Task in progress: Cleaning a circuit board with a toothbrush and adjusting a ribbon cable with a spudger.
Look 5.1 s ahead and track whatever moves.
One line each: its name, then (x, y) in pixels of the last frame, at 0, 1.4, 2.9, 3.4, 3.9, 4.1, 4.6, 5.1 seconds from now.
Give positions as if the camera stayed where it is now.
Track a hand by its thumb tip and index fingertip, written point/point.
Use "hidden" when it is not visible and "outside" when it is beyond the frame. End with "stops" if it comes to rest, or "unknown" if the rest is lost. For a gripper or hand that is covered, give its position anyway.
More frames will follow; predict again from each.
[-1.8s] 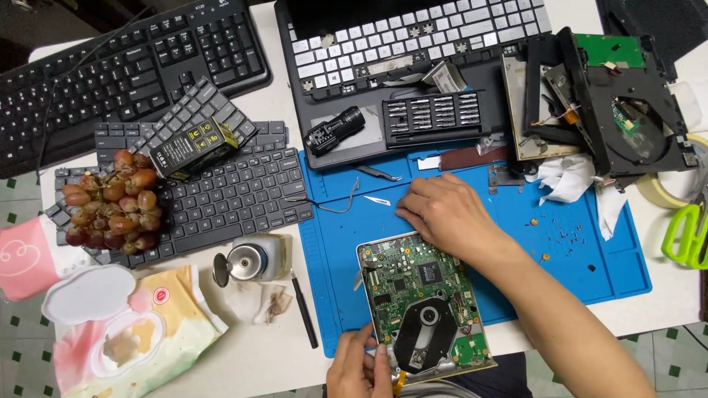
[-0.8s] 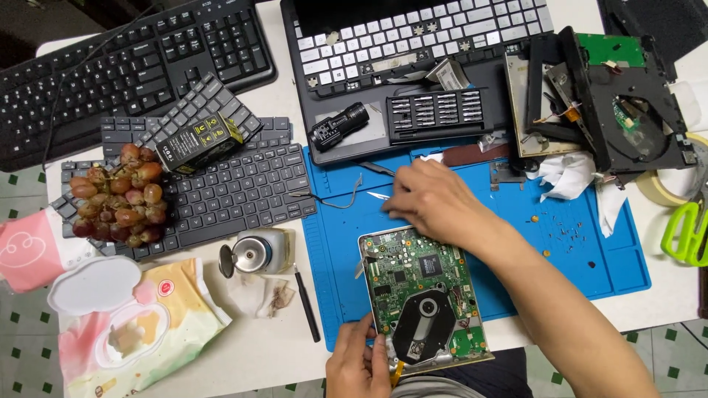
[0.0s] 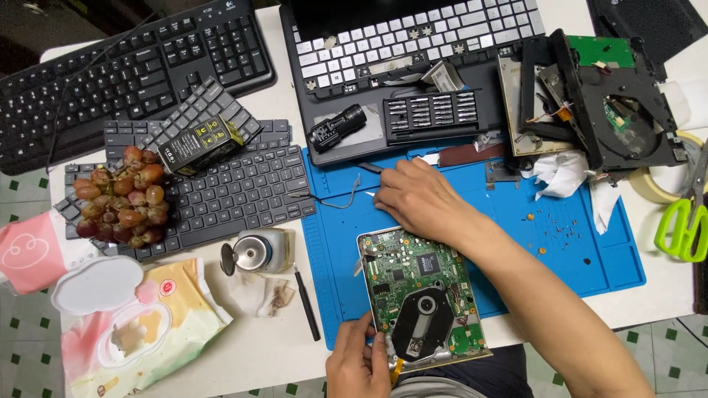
blue and white toothbrush: hidden (528, 256) (315, 251) (322, 243) (317, 262) (386, 242) (521, 304) (518, 304)
black slotted cover plate: (421, 324) (421, 324) (421, 324) (421, 324) (421, 324) (421, 324) (425, 314) (429, 311)
left hand: (379, 335)/(373, 312) (374, 341)/(366, 318) (284, 263)/(237, 262) (288, 265)/(233, 262) (284, 270)/(204, 257) (279, 272)/(228, 253) (449, 340)/(407, 301) (454, 327)/(422, 296)
right hand: (375, 202)/(385, 201) (544, 271)/(554, 265) (356, 255)/(326, 256) (355, 246)/(334, 250) (345, 260)/(333, 269) (407, 255)/(391, 247) (526, 326)/(525, 306) (525, 325)/(523, 302)

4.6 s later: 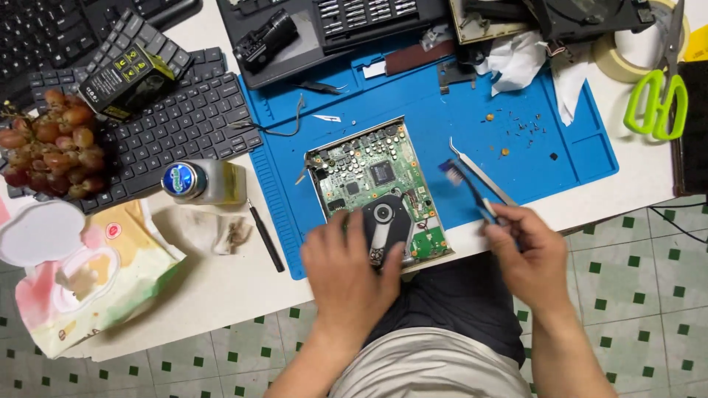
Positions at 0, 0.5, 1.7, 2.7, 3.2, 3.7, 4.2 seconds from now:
blue and white toothbrush: (485, 207) (483, 208) (484, 208) (440, 225) (448, 220) (469, 211) (445, 225)
black slotted cover plate: (384, 227) (387, 226) (346, 234) (298, 253) (289, 266) (281, 278) (275, 286)
left hand: (403, 243)/(358, 211) (411, 233)/(374, 204) (388, 236)/(327, 195) (319, 252)/(280, 211) (310, 264)/(273, 228) (305, 277)/(268, 241) (300, 286)/(257, 250)
right hand: (491, 228)/(489, 208) (490, 227)/(488, 206) (490, 225)/(487, 203) (464, 230)/(448, 222) (475, 227)/(453, 218) (496, 212)/(475, 210) (465, 228)/(453, 224)

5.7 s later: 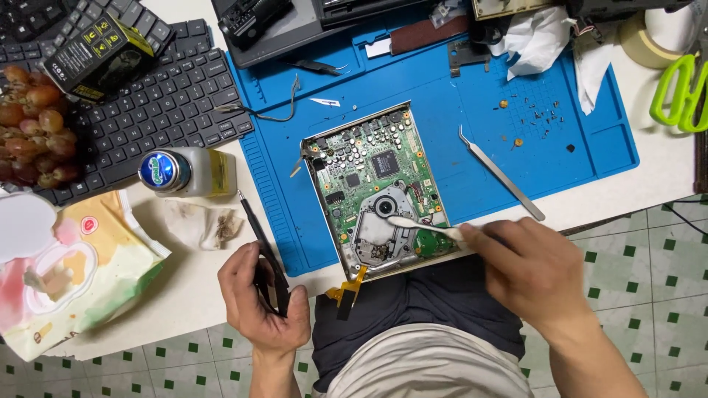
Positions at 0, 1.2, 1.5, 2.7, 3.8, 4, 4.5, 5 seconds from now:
blue and white toothbrush: (456, 233) (442, 259) (440, 261) (450, 254) (431, 259) (444, 255) (459, 248) (440, 265)
black slotted cover plate: (272, 283) (275, 284) (274, 286) (258, 281) (268, 294) (266, 290) (268, 286) (277, 249)
left hand: (298, 288)/(254, 249) (298, 289)/(258, 249) (300, 292)/(258, 250) (282, 287)/(242, 247) (295, 296)/(251, 254) (291, 292)/(248, 251) (294, 287)/(253, 250) (303, 244)/(251, 224)
right hand: (497, 241)/(464, 231) (475, 256)/(450, 261) (465, 256)/(446, 259) (478, 248)/(462, 254) (462, 264)/(443, 264) (474, 258)/(461, 263) (485, 248)/(468, 247) (475, 266)/(444, 263)

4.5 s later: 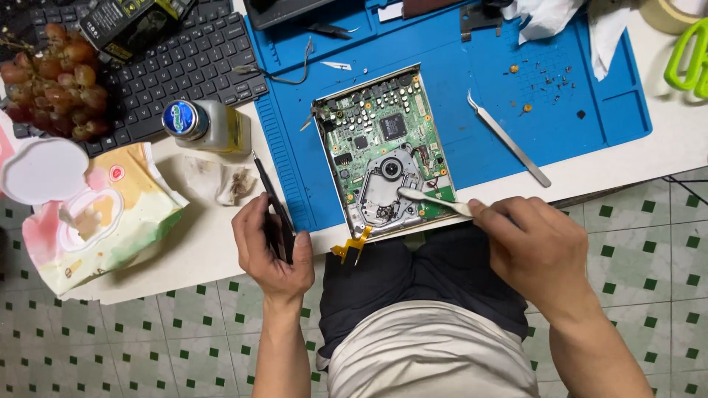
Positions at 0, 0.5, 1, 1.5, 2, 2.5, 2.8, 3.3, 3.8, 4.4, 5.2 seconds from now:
blue and white toothbrush: (462, 209) (443, 225) (450, 215) (437, 225) (440, 213) (438, 212) (434, 215) (440, 210) (442, 208) (482, 196) (490, 191)
black slotted cover plate: (278, 232) (287, 202) (282, 199) (243, 212) (250, 206) (283, 156) (292, 141) (291, 140) (282, 150) stops
left hand: (301, 234)/(265, 198) (312, 198)/(263, 176) (309, 194)/(258, 173) (273, 200)/(212, 192) (286, 207)/(218, 188) (307, 158)/(257, 138) (310, 146)/(269, 120) (315, 149)/(282, 127) (315, 185)/(319, 167) (370, 221)/(372, 193) (372, 213)/(373, 199)
right hand: (489, 209)/(472, 207) (478, 227)/(447, 221) (485, 219)/(458, 212) (470, 227)/(444, 223) (478, 216)/(450, 205) (479, 214)/(448, 202) (470, 220)/(443, 209) (468, 209)/(448, 206) (472, 206)/(453, 200) (501, 204)/(491, 195) (503, 201)/(498, 190)

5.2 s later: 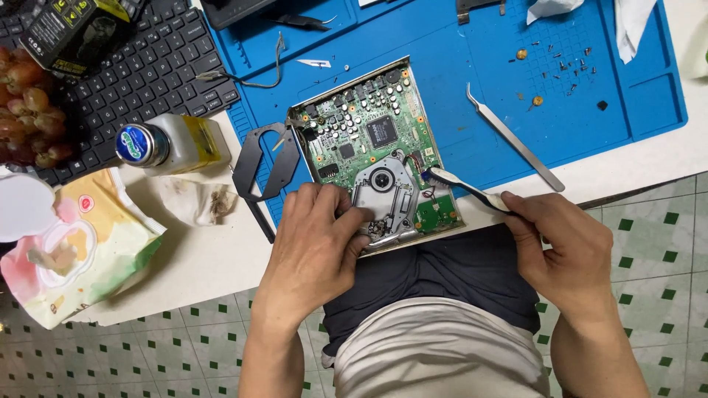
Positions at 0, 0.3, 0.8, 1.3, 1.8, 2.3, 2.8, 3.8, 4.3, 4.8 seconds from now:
blue and white toothbrush: (496, 202) (460, 229) (495, 186) (518, 170) (556, 123) (558, 125) (564, 125) stops
thin black spudger tool: (261, 219) (261, 219) (261, 219) (261, 219) (261, 219) (261, 219) (261, 219) (238, 253) (391, 297) (530, 201)
left hand: (365, 234)/(365, 219) (368, 229)/(366, 211) (361, 225)/(359, 218) (365, 226)/(367, 211) (355, 222)/(357, 215) (307, 250)/(303, 237) (223, 255)/(219, 245) (265, 270)/(260, 279) (399, 339)/(383, 333) (264, 224)/(254, 213)
right hand: (510, 213)/(505, 202) (481, 240)/(470, 223) (515, 196)/(510, 180) (534, 189)/(536, 169) (566, 149)/(570, 124) (565, 149)/(577, 123) (581, 157)/(590, 137) (593, 185)/(585, 171) (392, 303)/(396, 301) (520, 206)/(533, 188)

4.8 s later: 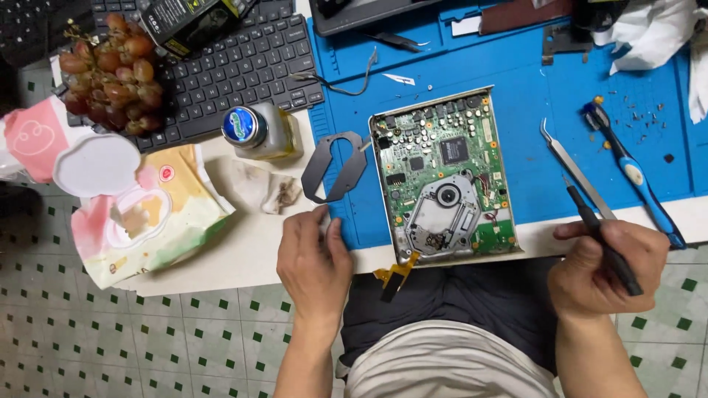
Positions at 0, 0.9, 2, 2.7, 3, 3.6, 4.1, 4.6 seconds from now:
thin black spudger tool: (603, 238) (612, 222) (521, 236) (490, 243) (488, 241) (472, 241) (472, 238) (456, 243)
left hand: (332, 221)/(325, 209) (311, 205)/(316, 189) (449, 280)/(433, 247) (455, 276)/(457, 251) (442, 268)/(457, 250) (440, 263)/(460, 248) (442, 260)/(459, 250) (446, 259)/(456, 249)
right hand: (592, 241)/(607, 226) (606, 225)/(611, 210) (508, 239)/(568, 220) (473, 242)/(519, 232) (472, 243)/(516, 233) (458, 246)/(479, 236) (466, 239)/(489, 230) (453, 244)/(454, 242)

